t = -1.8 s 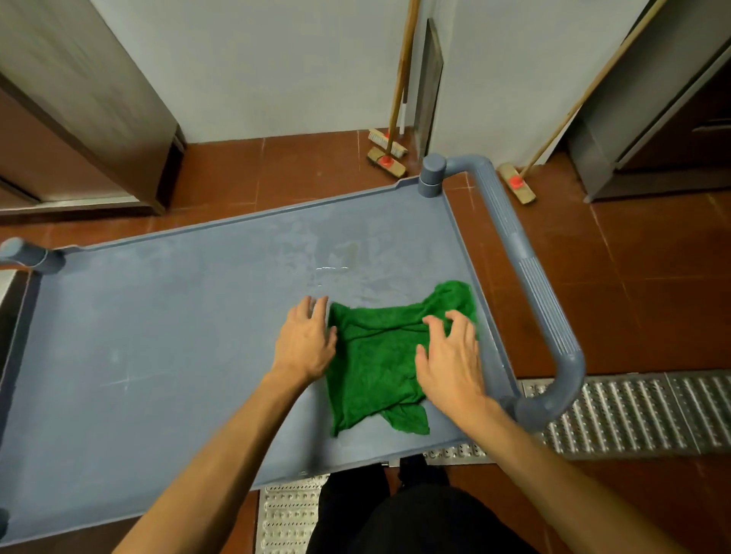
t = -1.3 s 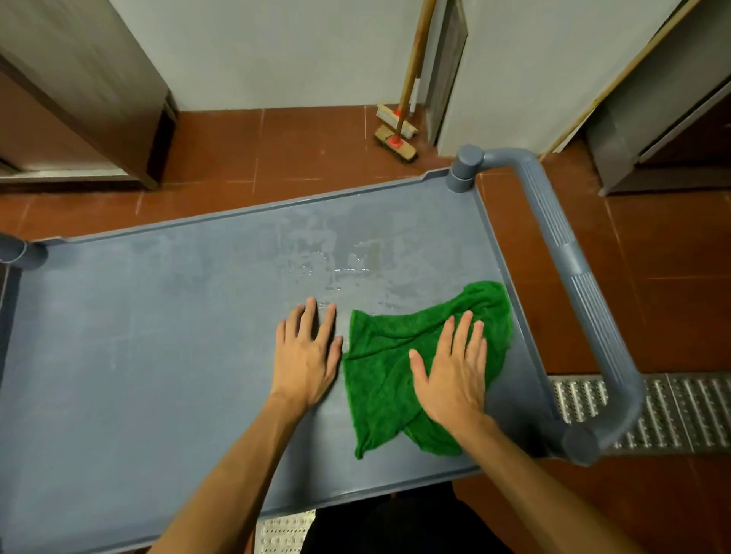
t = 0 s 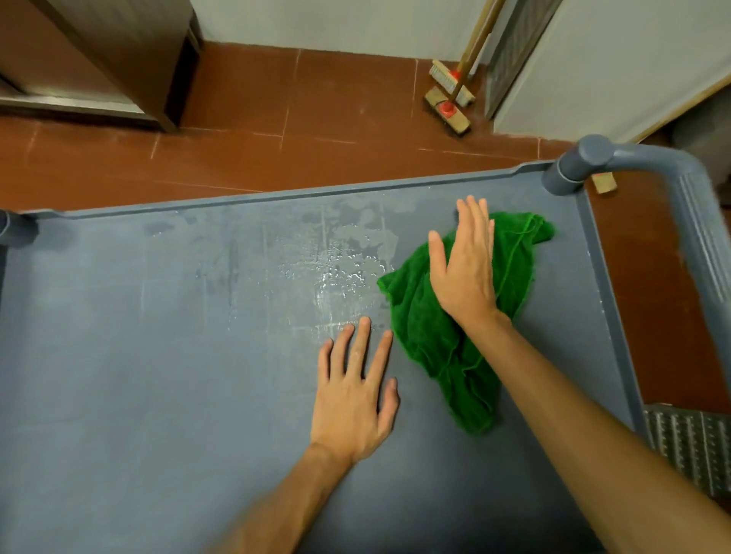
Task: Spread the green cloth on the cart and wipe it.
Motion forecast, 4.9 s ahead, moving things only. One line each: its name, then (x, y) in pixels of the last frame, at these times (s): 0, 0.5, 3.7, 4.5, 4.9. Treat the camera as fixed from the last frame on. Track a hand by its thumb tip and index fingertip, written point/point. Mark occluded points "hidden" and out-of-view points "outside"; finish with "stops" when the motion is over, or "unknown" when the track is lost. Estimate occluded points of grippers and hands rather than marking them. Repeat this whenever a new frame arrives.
green cloth: (459, 308) (463, 309) (331, 250) (514, 359) (450, 386)
left hand: (389, 380)/(384, 334) (390, 380)/(383, 334) (401, 365)/(389, 324) (408, 363)/(400, 327) (303, 509)/(296, 466)
right hand: (438, 234)/(465, 205) (464, 297)/(498, 257) (341, 240)/(308, 212) (523, 361)/(511, 311) (432, 387)/(428, 334)

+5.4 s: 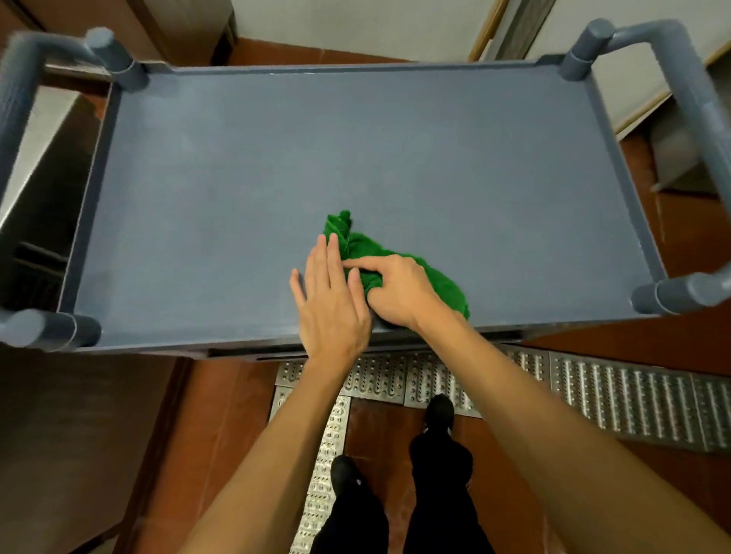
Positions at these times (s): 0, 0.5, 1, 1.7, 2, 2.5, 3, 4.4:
green cloth: (388, 270) (340, 380) (278, 499) (302, 378) (316, 359) (328, 326) (316, 313) (295, 199)
left hand: (348, 272)/(329, 240) (297, 349)/(291, 307) (259, 464)/(239, 428) (293, 365)/(295, 358) (319, 383)/(303, 350) (301, 319)/(296, 308) (290, 294)/(285, 284) (249, 198)/(244, 187)
right hand: (373, 288)/(342, 263) (344, 370)/(292, 355) (280, 453)/(246, 430) (321, 400)/(333, 341) (349, 354)/(338, 334) (367, 296)/(360, 290) (352, 295)/(367, 260) (342, 179)/(342, 175)

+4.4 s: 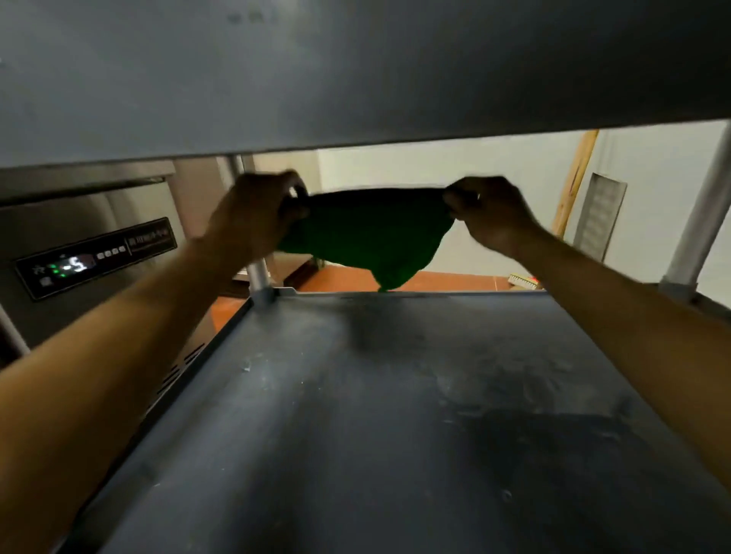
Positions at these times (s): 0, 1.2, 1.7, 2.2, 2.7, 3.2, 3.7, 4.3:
green cloth: (371, 228) (367, 364) (376, 408) (382, 459) (382, 515) (389, 485) (382, 404) (380, 453)
left hand: (302, 206)/(301, 195) (312, 418)/(294, 430) (302, 473)/(268, 498) (295, 539)/outside outside outside (346, 505)/(303, 470) (301, 539)/(262, 507)
right hand: (450, 191)/(449, 199) (464, 390)/(454, 390) (486, 438)/(482, 441) (510, 497)/(507, 500) outside outside/(476, 512) (478, 519)/(473, 415) (507, 531)/(496, 484)

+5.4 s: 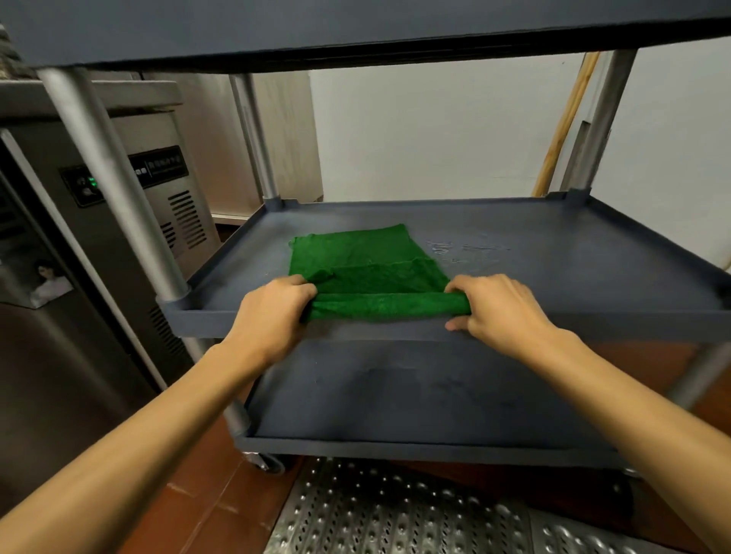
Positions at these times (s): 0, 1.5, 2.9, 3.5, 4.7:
green cloth: (368, 275) (361, 282) (334, 249) (367, 200) (457, 235)
left hand: (310, 314)/(304, 307) (300, 267)/(289, 236) (259, 223)/(253, 231) (310, 151)/(303, 165) (411, 246)/(403, 248)
right hand: (440, 321)/(442, 279) (419, 256)/(433, 222) (401, 209)/(412, 212) (430, 132)/(434, 139) (520, 242)/(513, 243)

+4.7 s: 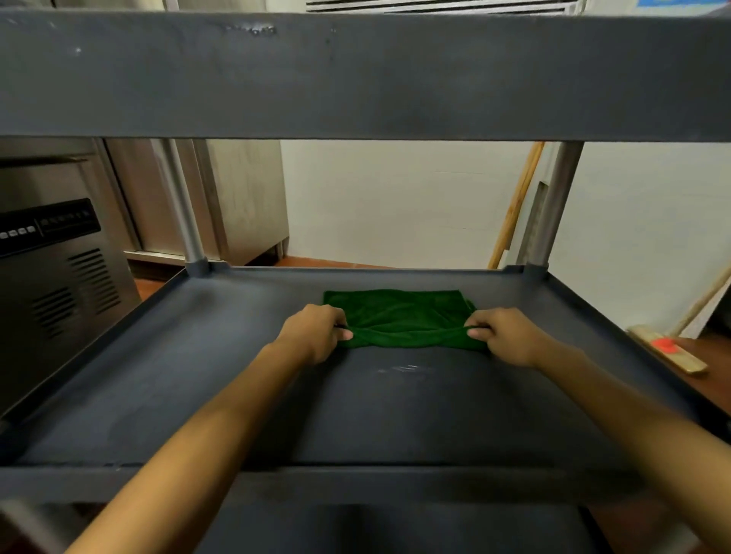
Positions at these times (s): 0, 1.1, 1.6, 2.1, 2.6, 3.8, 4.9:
green cloth: (402, 319) (396, 383) (383, 427) (377, 488) (375, 494) (365, 344) (364, 378)
left hand: (349, 331)/(341, 330) (324, 402)/(317, 404) (310, 451)/(293, 462) (304, 535)/(281, 538) outside/(299, 546) (322, 363)/(314, 374) (273, 360)/(272, 367)
right hand: (471, 331)/(465, 329) (487, 393)/(478, 396) (500, 442)/(485, 445) (517, 504)/(500, 502) outside/(491, 540) (430, 351)/(433, 360) (441, 332)/(437, 341)

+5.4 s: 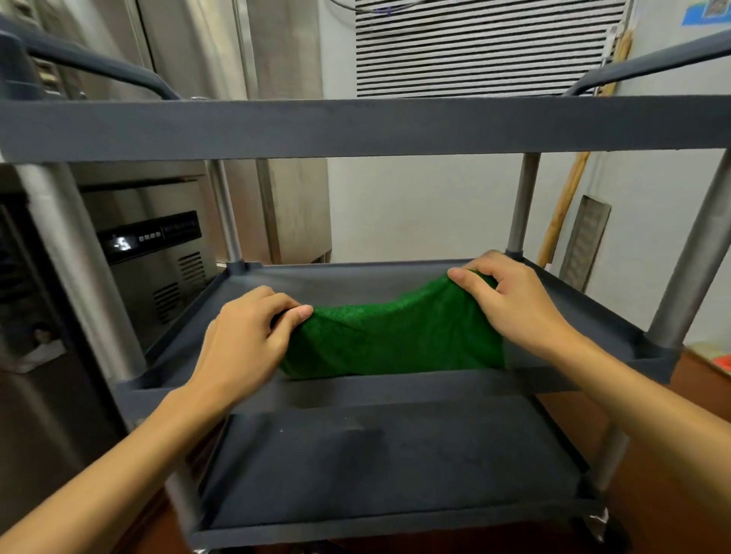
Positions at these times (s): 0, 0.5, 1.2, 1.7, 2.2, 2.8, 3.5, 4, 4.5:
green cloth: (391, 337) (324, 327) (273, 211) (262, 291) (262, 308) (267, 334) (322, 350) (383, 353) (452, 358)
left hand: (304, 306)/(305, 312) (235, 276)/(234, 290) (207, 193)/(203, 191) (212, 298)/(211, 304) (199, 321)/(204, 325) (208, 348)/(202, 353) (284, 360)/(263, 377) (353, 357)/(336, 371) (408, 359)/(394, 373)
right hand: (454, 269)/(450, 275) (372, 281)/(373, 272) (338, 188)/(336, 188) (315, 295)/(313, 290) (322, 308)/(317, 303) (341, 321)/(334, 317) (395, 322)/(384, 323) (457, 317)/(446, 318) (541, 346)/(528, 343)

